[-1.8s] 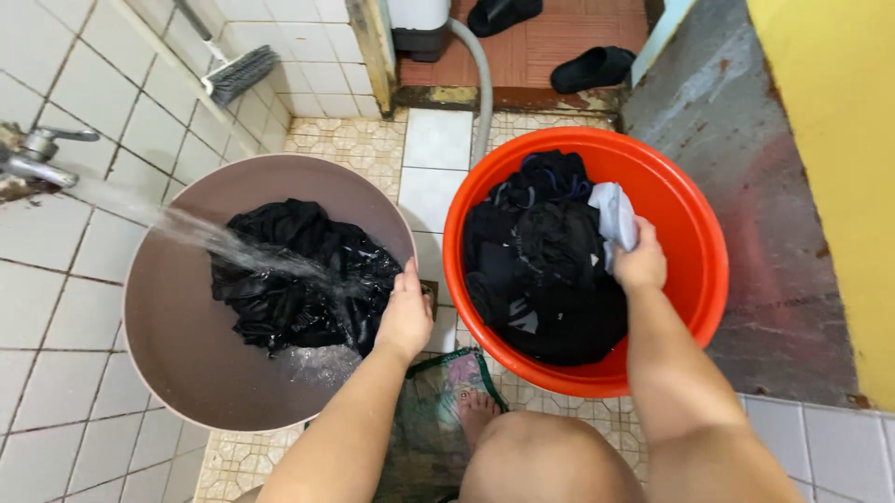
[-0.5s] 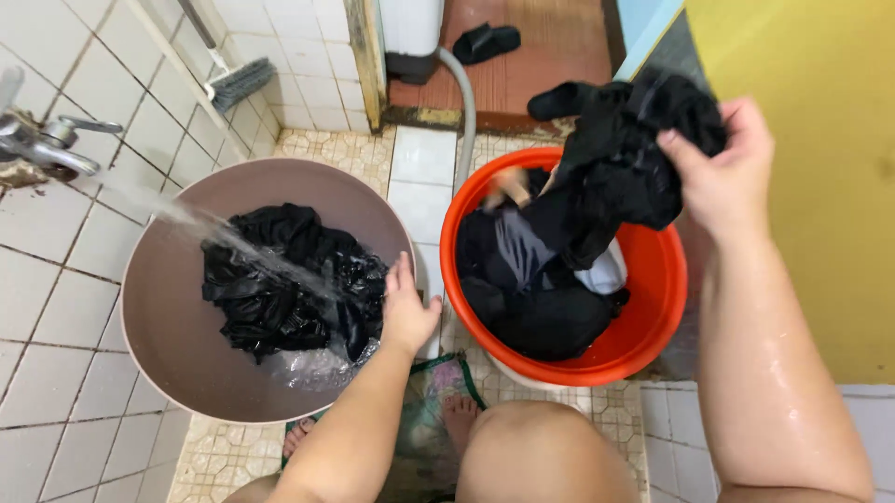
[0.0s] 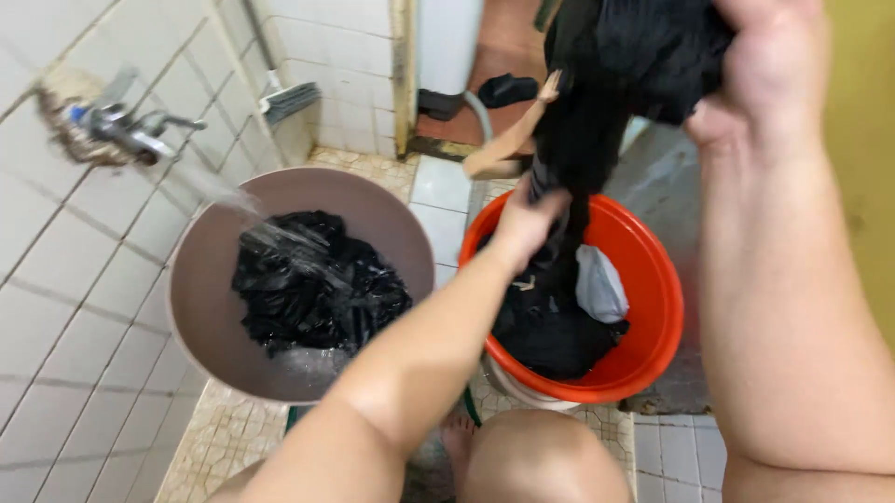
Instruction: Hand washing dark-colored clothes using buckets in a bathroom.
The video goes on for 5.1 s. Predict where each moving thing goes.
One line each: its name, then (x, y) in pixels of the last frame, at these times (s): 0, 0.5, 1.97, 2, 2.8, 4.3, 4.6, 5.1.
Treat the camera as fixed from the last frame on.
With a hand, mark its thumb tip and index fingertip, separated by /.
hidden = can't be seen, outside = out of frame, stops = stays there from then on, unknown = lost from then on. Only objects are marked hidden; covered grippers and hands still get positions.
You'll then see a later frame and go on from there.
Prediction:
tangle of dark clothes with beige and grey parts: (608, 91) (347, 139) (309, 246) (312, 249) (325, 246) (346, 282) stops
black garment: (548, 340) (548, 340) (548, 340) (548, 340) (548, 340) (598, 225) (557, 230) (314, 206)
left hand: (569, 200)/(533, 170) (239, 99)/(246, 86) (272, 248)/(270, 248) (279, 254)/(274, 250) (278, 197)/(262, 173) (538, 286)/(514, 222) (527, 259)/(542, 254) (319, 225)/(344, 218)
right hand: outside (424, 69)/(417, 53) (497, 257)/(503, 216) (498, 261)/(505, 228) (440, 217)/(437, 186) (641, 217)/(652, 201) (623, 201)/(598, 178) (352, 158)/(368, 139)

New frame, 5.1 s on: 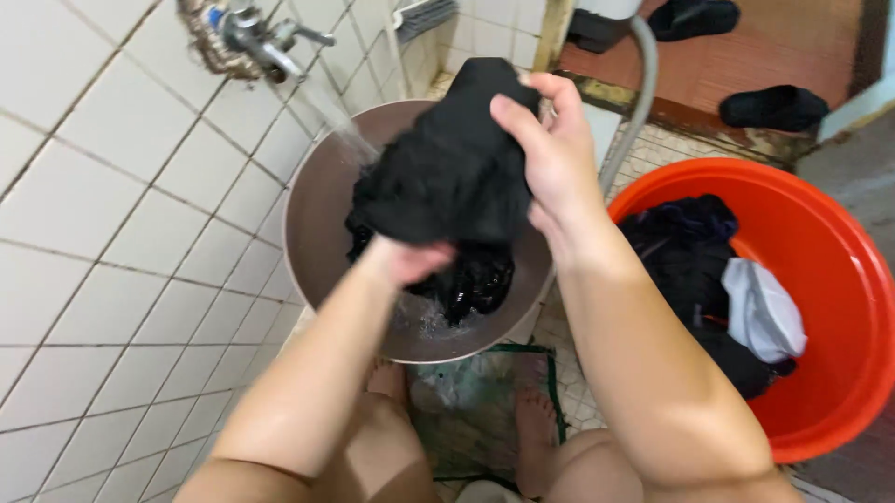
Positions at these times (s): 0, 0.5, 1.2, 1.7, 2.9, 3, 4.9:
black garment: (450, 165) (413, 180) (389, 183) (389, 183) hidden hidden hidden
thick black garment: (713, 342) (713, 342) (672, 320) (753, 227) (427, 188) (433, 185) hidden
left hand: (431, 174)/(458, 168) (451, 232)/(439, 188) (535, 239)/(543, 216) (656, 302)/(651, 244) (418, 217)/(436, 176) (420, 229)/(437, 180) (405, 199)/(408, 183)
right hand: (504, 106)/(525, 80) (460, 241)/(470, 213) (688, 329)/(678, 295) (796, 199)/(817, 168) (454, 233)/(459, 182) (512, 203)/(516, 163) unknown

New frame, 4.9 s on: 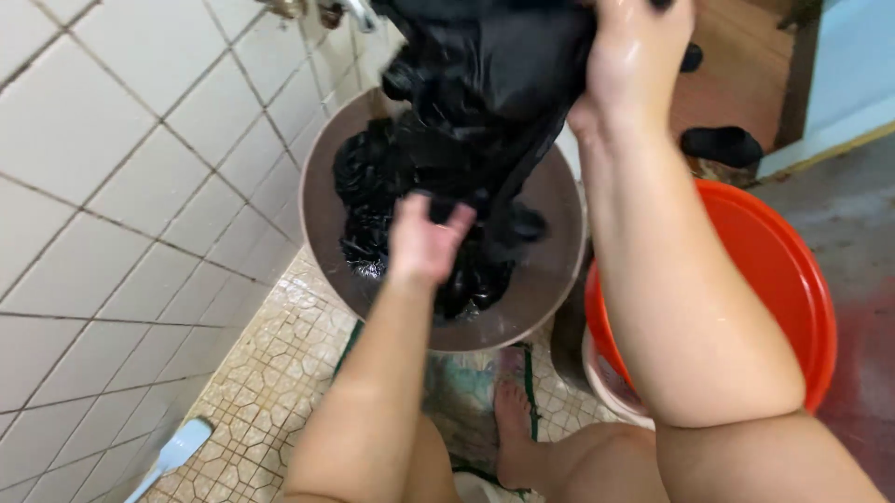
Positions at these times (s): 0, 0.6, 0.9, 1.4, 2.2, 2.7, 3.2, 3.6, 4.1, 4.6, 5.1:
light blue mesh laundry pouch: (723, 339) (723, 339) (723, 339) (723, 339) (651, 255) (467, 265) (451, 288) stops
small bunch of black garments: (689, 379) (689, 379) (689, 379) (689, 379) (689, 379) (689, 379) (689, 379) (642, 349) (621, 346) (566, 153) (429, 167)
left hand: (424, 193)/(425, 179) (409, 207)/(408, 193) (430, 223)/(424, 211) (449, 241)/(447, 226) (524, 261)/(517, 231) (468, 269)/(456, 228) (570, 281)/(575, 268) (575, 287)/(582, 275) (557, 276)/(561, 263) (521, 262)/(514, 233) (378, 210)/(366, 203)

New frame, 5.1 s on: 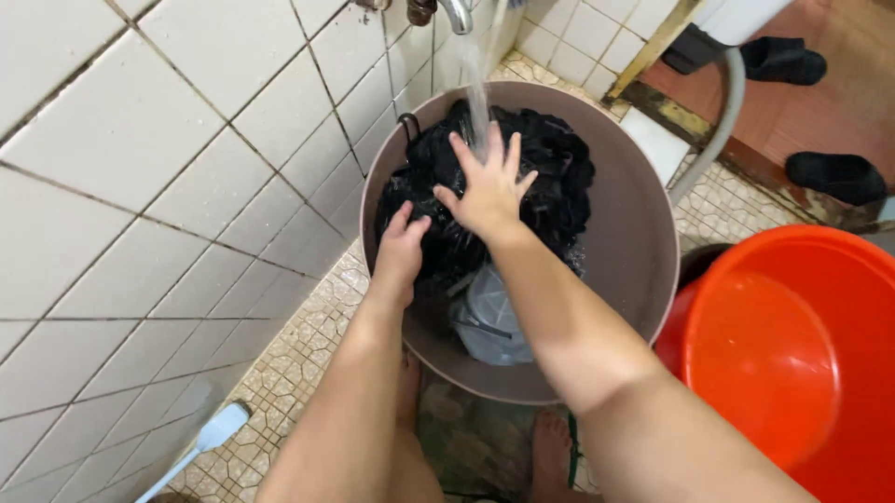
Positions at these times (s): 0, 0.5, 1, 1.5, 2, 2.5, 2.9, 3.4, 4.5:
red plastic basin: (800, 361) (800, 361) (755, 367) (874, 338) (892, 331) outside (630, 285) (556, 289) (654, 255)
small bunch of black garments: (482, 175) (465, 205) stops
left hand: (421, 219)/(408, 206) (464, 228)/(465, 215) (542, 255)/(542, 246) (580, 294)/(578, 284) (568, 275)/(566, 266) (543, 207)/(541, 209) (376, 203)/(386, 192) (283, 200)/(312, 179) (384, 191)/(382, 185)
right hand: (437, 193)/(455, 132) (503, 179)/(488, 171) (789, 469)/(841, 497) outside outside outside (774, 335)/(778, 306) (733, 326)/(713, 289) (793, 333)/(804, 299)

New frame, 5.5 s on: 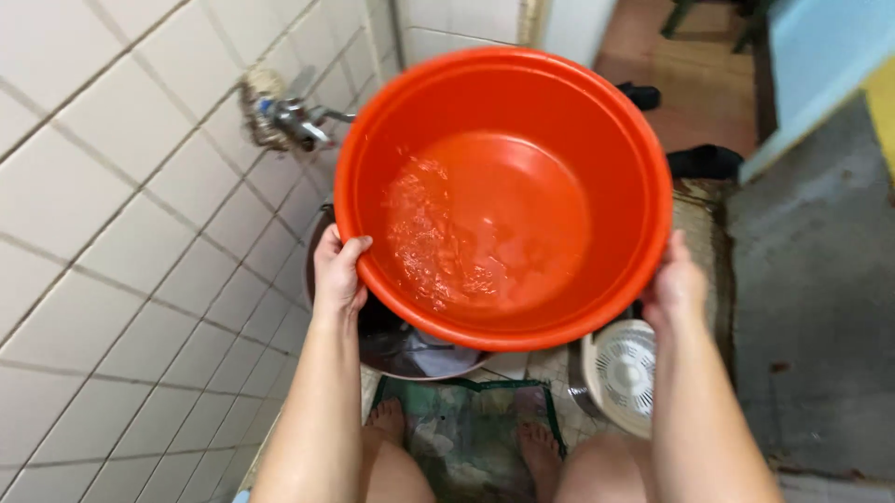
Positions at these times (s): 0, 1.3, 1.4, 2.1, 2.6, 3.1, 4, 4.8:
red plastic basin: (503, 198) (684, 204) (684, 201) (803, 255) (721, 264) (678, 299) (637, 250) (637, 250)
light blue mesh laundry pouch: (442, 355) (442, 355) (442, 355) (442, 355) (442, 303) (441, 306) (441, 306) (442, 318)
left hand: (366, 239)/(356, 232) (559, 166)/(550, 158) (523, 175)/(509, 168) (646, 245)/(653, 241) (470, 307)/(458, 288) (474, 333)/(457, 331) (372, 256)/(365, 244) (346, 274)/(335, 247)
right hand: (678, 232)/(646, 231) (783, 288)/(751, 279) (815, 273)/(799, 269) outside (785, 351)/(800, 340) (729, 389)/(741, 376) (409, 277)/(403, 214) (442, 309)/(440, 285)

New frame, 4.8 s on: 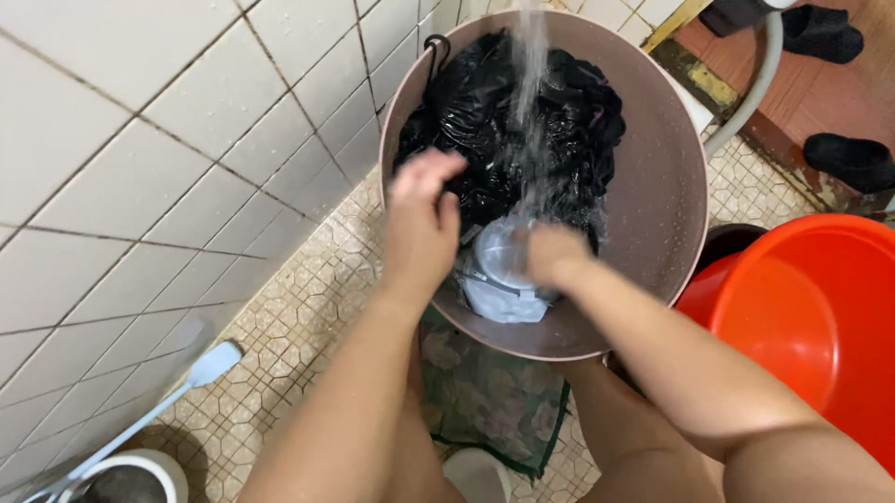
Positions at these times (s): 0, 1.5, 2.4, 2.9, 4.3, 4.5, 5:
light blue mesh laundry pouch: (503, 271) (555, 237) (526, 256) (545, 230) (585, 224) (583, 219) (568, 222)
left hand: (449, 198)/(455, 155) (519, 208)/(501, 188) (490, 204)/(475, 199) (499, 253)/(487, 223) (577, 196)/(567, 181) (572, 194)/(557, 179) (534, 171)/(586, 179)
right hand: (508, 262)/(513, 228) (553, 242)/(557, 212) (541, 259)/(500, 228) (559, 234)/(535, 213) (603, 213)/(604, 197) (605, 215)/(608, 206) (551, 220)/(621, 174)

